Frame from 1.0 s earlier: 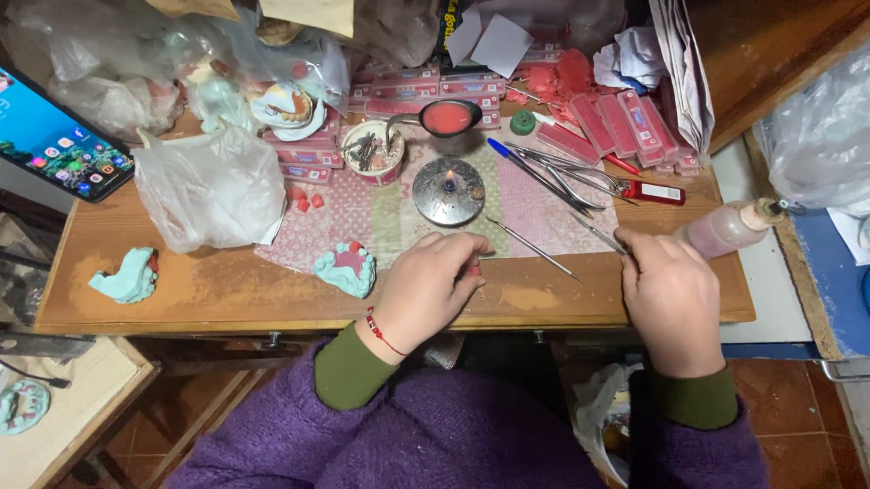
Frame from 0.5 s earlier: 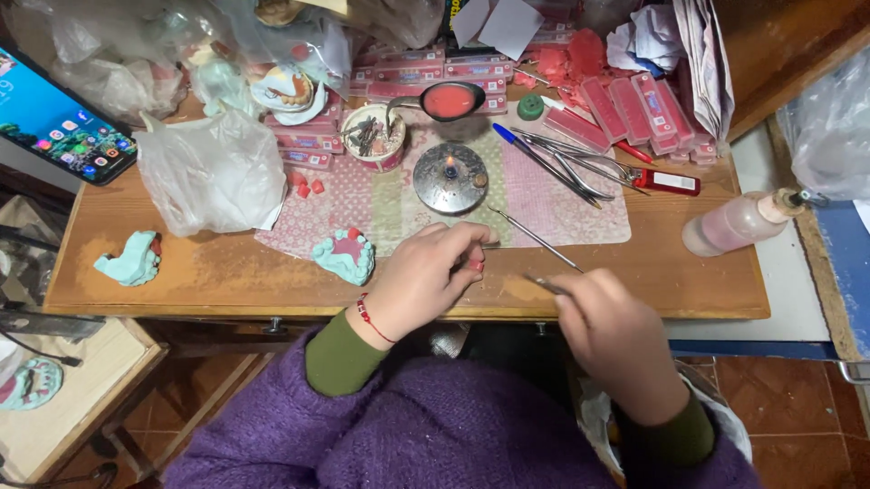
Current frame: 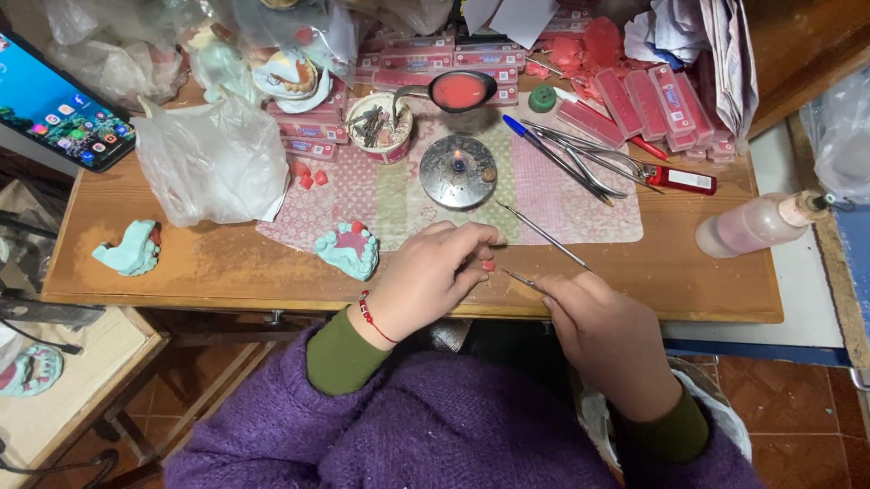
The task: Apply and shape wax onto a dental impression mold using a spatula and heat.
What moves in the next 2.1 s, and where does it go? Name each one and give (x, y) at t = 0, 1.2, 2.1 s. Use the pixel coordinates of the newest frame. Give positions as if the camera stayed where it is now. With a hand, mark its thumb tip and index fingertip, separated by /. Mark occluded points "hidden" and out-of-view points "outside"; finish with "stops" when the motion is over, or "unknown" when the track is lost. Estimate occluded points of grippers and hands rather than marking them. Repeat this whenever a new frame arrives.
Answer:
metal wax spatula: (530, 284) (509, 278) (508, 278)
right hand: (551, 301)/(541, 283) (539, 304)/(512, 279) (543, 309)/(514, 278)

